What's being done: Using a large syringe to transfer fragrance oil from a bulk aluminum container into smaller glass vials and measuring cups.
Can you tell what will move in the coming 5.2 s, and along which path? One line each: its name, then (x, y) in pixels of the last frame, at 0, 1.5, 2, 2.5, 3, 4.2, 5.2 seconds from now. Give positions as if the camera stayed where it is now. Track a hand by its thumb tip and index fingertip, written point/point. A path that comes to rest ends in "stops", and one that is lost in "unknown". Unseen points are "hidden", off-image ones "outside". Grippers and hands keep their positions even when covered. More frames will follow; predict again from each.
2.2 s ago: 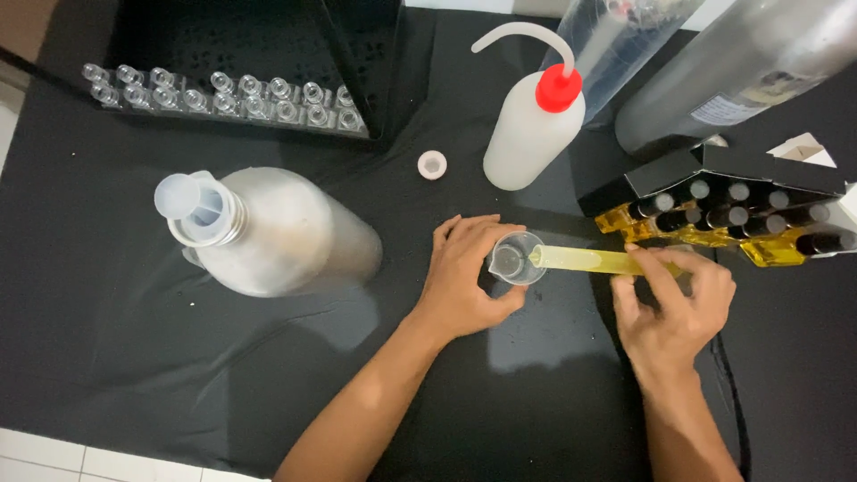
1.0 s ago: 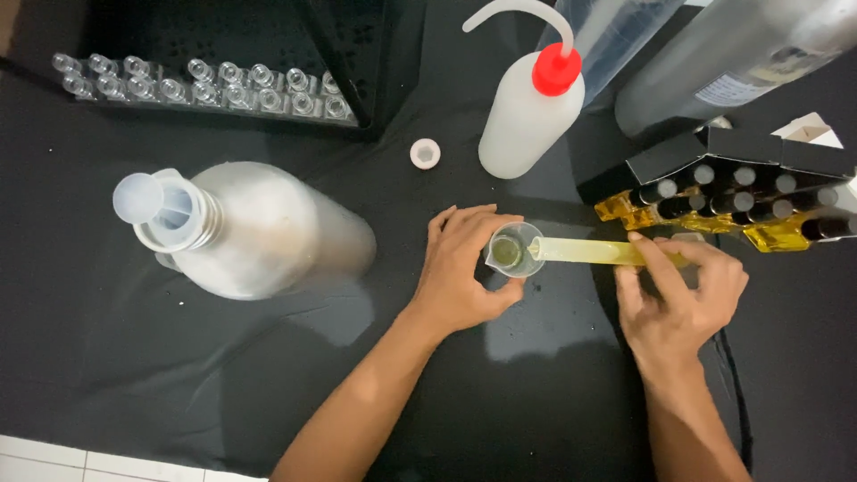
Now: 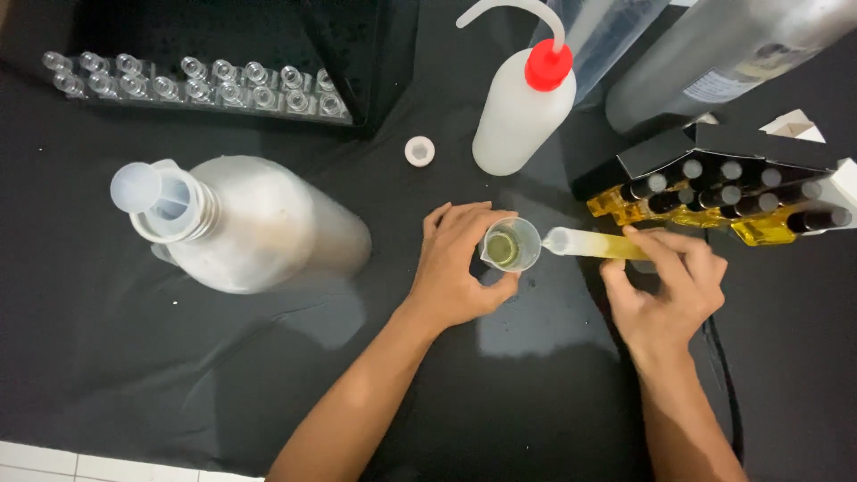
small clear plastic beaker: (509, 245) (511, 246) (524, 245) (574, 167) (585, 199) (599, 221) (599, 218)
plastic graduated cylinder: (603, 245) (633, 248) (702, 221) (813, 159) (836, 112) (767, 154) (786, 146)
left hand: (515, 276)/(516, 223) (517, 275)/(516, 225) (534, 276)/(531, 224) (589, 211)/(584, 124) (586, 240)/(601, 154) (595, 268)/(619, 171) (598, 266)/(617, 178)
right hand: (618, 250)/(629, 230) (701, 283)/(632, 227) (765, 273)/(708, 239) outside/(797, 117) outside/(851, 82) (789, 152)/(777, 126) (765, 153)/(802, 124)

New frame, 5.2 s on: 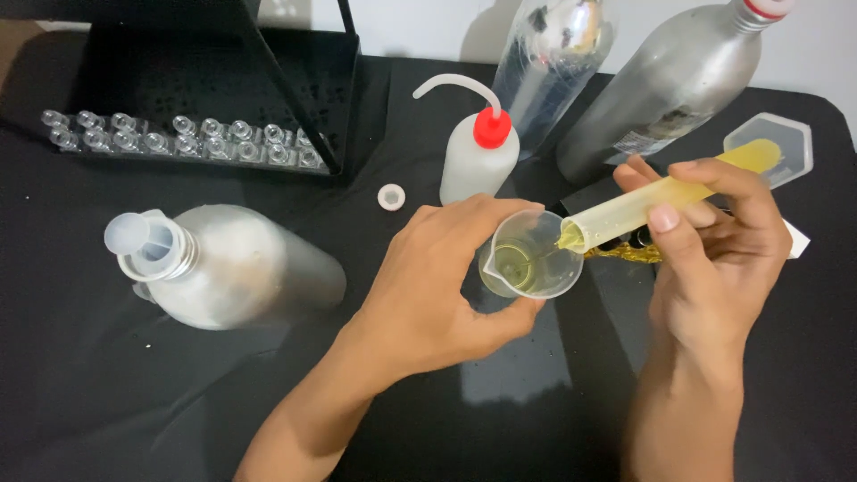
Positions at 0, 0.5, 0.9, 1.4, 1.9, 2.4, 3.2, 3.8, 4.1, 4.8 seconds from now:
small clear plastic beaker: (530, 256) (532, 258) (534, 264) (533, 265) (533, 267) (537, 271) (539, 268) (539, 268) (539, 269) (547, 272)
plastic graduated cylinder: (672, 195) (680, 198) (684, 199) (679, 198) (681, 198) (682, 201) (694, 201) (700, 201) (705, 201) (721, 220)
left hand: (532, 297)/(542, 222) (534, 299)/(543, 222) (537, 306)/(545, 226) (535, 309)/(547, 227) (531, 307)/(548, 226) (537, 314)/(554, 232) (539, 309)/(555, 232) (539, 310)/(553, 229) (537, 312)/(553, 229) (545, 311)/(561, 238)
right hand: (657, 201)/(682, 179) (666, 206)/(690, 180) (674, 208)/(697, 178) (666, 208)/(690, 178) (667, 209)/(688, 177) (677, 208)/(692, 179) (669, 216)/(700, 182) (667, 222)/(706, 189) (661, 226)/(708, 190) (610, 266)/(646, 231)

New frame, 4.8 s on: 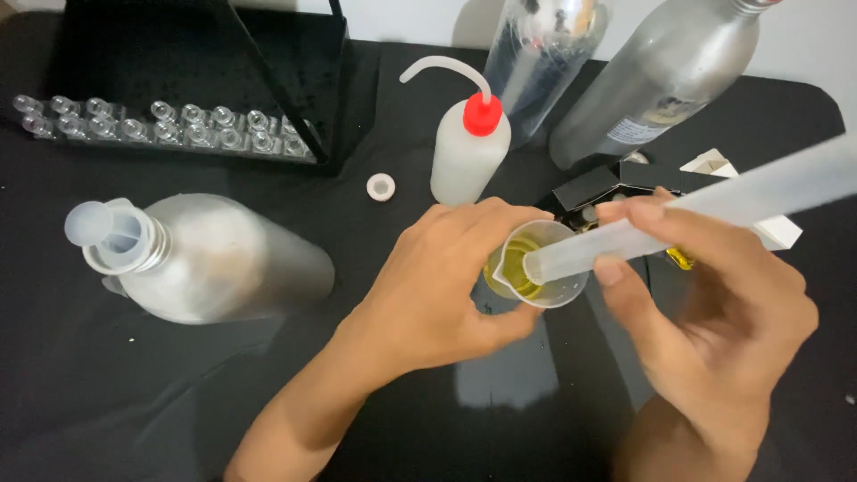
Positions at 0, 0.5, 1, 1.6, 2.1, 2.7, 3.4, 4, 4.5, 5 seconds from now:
small clear plastic beaker: (537, 264) (539, 271) (541, 268) (529, 255) (528, 257) (529, 258) (537, 262) (507, 274) (482, 285) (485, 288)
plastic graduated cylinder: (716, 210) (680, 208) (669, 224) (613, 227) (607, 228) (705, 209) (712, 202) (555, 239) (523, 290) (535, 286)
left hand: (535, 304)/(552, 229) (545, 311)/(555, 238) (539, 311)/(554, 234) (526, 295)/(542, 216) (529, 296)/(542, 220) (534, 301)/(547, 222) (536, 301)/(554, 230) (522, 312)/(527, 246) (486, 315)/(492, 269) (484, 316)/(489, 267)
right hand: (601, 258)/(639, 222) (570, 269)/(590, 229) (605, 301)/(575, 238) (571, 286)/(543, 234) (563, 296)/(533, 235) (663, 275)/(681, 178) (628, 276)/(628, 198) (534, 272)/(503, 221) (514, 310)/(538, 253) (540, 302)/(566, 248)

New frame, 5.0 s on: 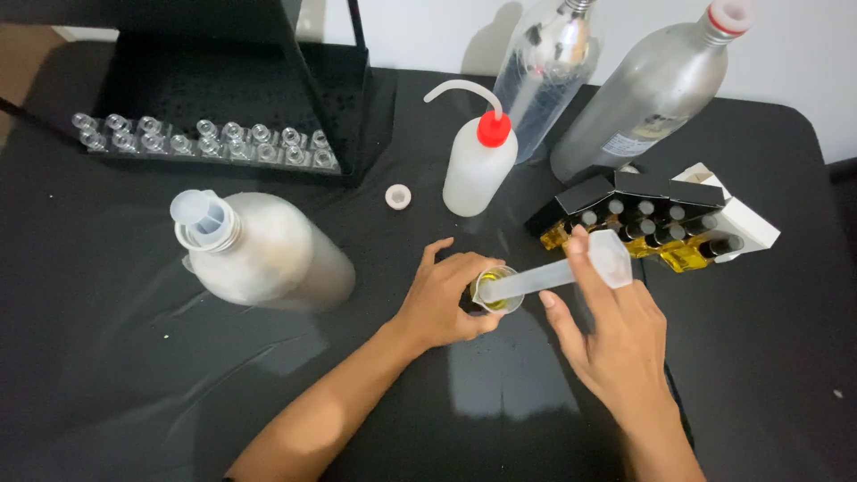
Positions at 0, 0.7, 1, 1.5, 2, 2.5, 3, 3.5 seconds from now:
plastic graduated cylinder: (546, 276) (562, 288) (645, 327) (580, 295) (579, 285) (582, 288) (571, 281) (565, 283)
left hand: (496, 313)/(501, 267) (497, 313)/(501, 264) (499, 311)/(499, 264) (497, 307)/(503, 257) (515, 344)/(500, 245) (455, 274)/(453, 260) (455, 274)/(461, 256) (455, 286)/(463, 260)
right hand: (550, 295)/(572, 245) (590, 294)/(620, 256) (590, 303)/(594, 279) (541, 293)/(548, 278) (540, 296)/(559, 281) (547, 291)/(562, 280) (550, 299)/(592, 280) (492, 367)/(508, 358)

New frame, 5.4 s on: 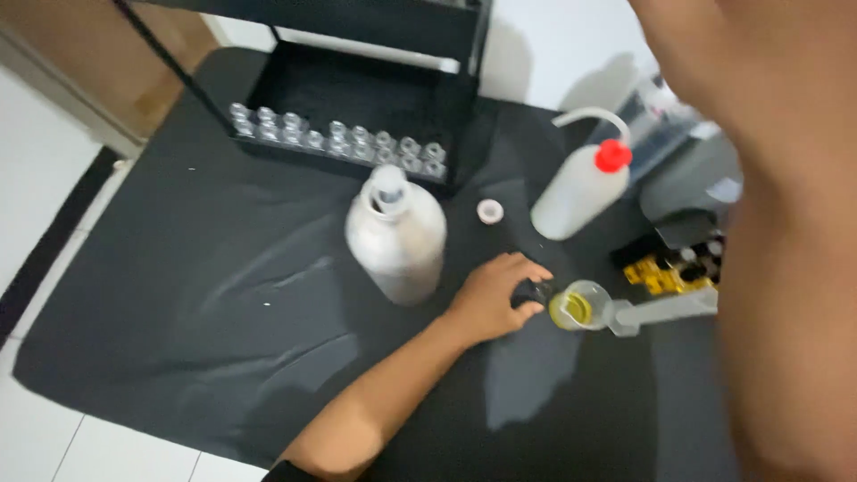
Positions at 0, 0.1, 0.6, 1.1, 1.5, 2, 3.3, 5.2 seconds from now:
black spray pump with dip tube: hidden (731, 43) (776, 287) (662, 330) (602, 353) (550, 373) (550, 373) hidden
small clear glass vial: (434, 153) (434, 153) (434, 153) (434, 153) (434, 153) (434, 153) (509, 170) (582, 354)
right hand: outside/(789, 50) (720, 59)/(780, 53) (778, 299)/(794, 270) (602, 392)/(550, 347) (541, 381)/(534, 378) (496, 191)/(503, 199) (530, 175)/(529, 161) (558, 435)/(521, 388)

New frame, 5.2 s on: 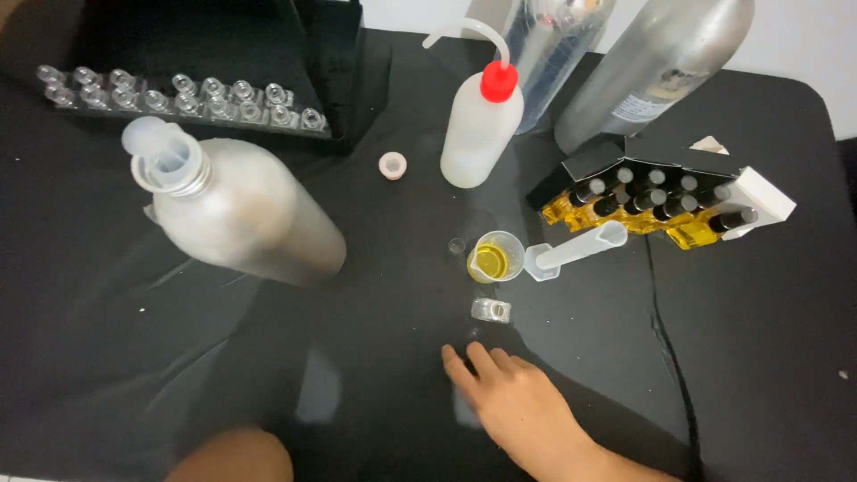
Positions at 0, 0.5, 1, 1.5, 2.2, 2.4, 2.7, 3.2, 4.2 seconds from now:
black spray pump with dip tube: hidden hidden (684, 371) (602, 289) (638, 302) (631, 314) (639, 314) (649, 257) (677, 283)
right hand: (488, 391)/(445, 351) (454, 460)/(429, 415) (670, 396)/(636, 317) (601, 319)/(574, 262) (624, 335)/(620, 250) (624, 348)/(614, 250) (632, 346)/(629, 246) (639, 290)/(652, 228) (658, 321)/(702, 244)

